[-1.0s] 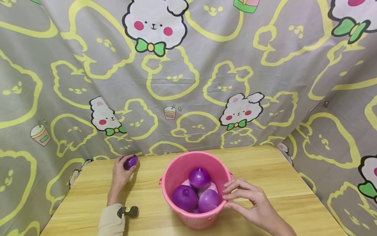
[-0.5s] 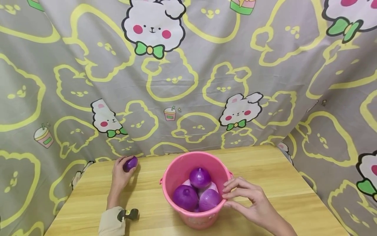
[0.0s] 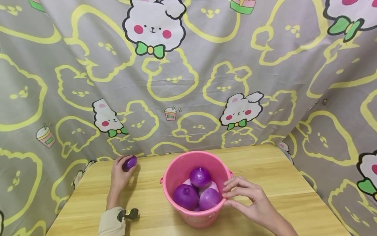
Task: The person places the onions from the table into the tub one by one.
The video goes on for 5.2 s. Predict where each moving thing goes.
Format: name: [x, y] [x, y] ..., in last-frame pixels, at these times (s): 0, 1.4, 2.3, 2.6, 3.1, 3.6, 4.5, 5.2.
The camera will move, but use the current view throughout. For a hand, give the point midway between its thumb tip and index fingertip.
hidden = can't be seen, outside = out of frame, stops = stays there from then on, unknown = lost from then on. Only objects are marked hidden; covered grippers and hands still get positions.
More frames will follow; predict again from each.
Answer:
purple onion: [130, 163] [124, 158] [121, 155] [120, 154] [119, 152] [117, 150] stops
left hand: [132, 163] [127, 158] [124, 155] [124, 154] [123, 153] [122, 152] [120, 150] [120, 149]

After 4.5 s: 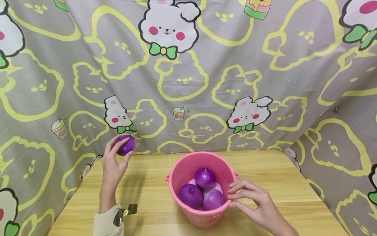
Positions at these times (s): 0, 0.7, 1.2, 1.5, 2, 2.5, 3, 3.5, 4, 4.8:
purple onion: [125, 145] [127, 144] [128, 142] [130, 142] [130, 142] [134, 143] [139, 143] [142, 143] [146, 144] [150, 145]
left hand: [129, 147] [130, 146] [132, 145] [133, 146] [134, 146] [138, 147] [142, 147] [146, 148] [149, 149] [153, 150]

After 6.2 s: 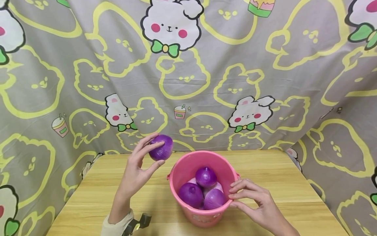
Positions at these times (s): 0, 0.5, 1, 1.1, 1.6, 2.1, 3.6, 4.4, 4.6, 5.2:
purple onion: [161, 147] [163, 149] [168, 151] [169, 151] [171, 152] [174, 154] [188, 160] [196, 168] [197, 169] [217, 182]
left hand: [163, 155] [166, 156] [170, 158] [171, 158] [174, 160] [177, 160] [191, 168] [197, 176] [199, 177] [202, 177]

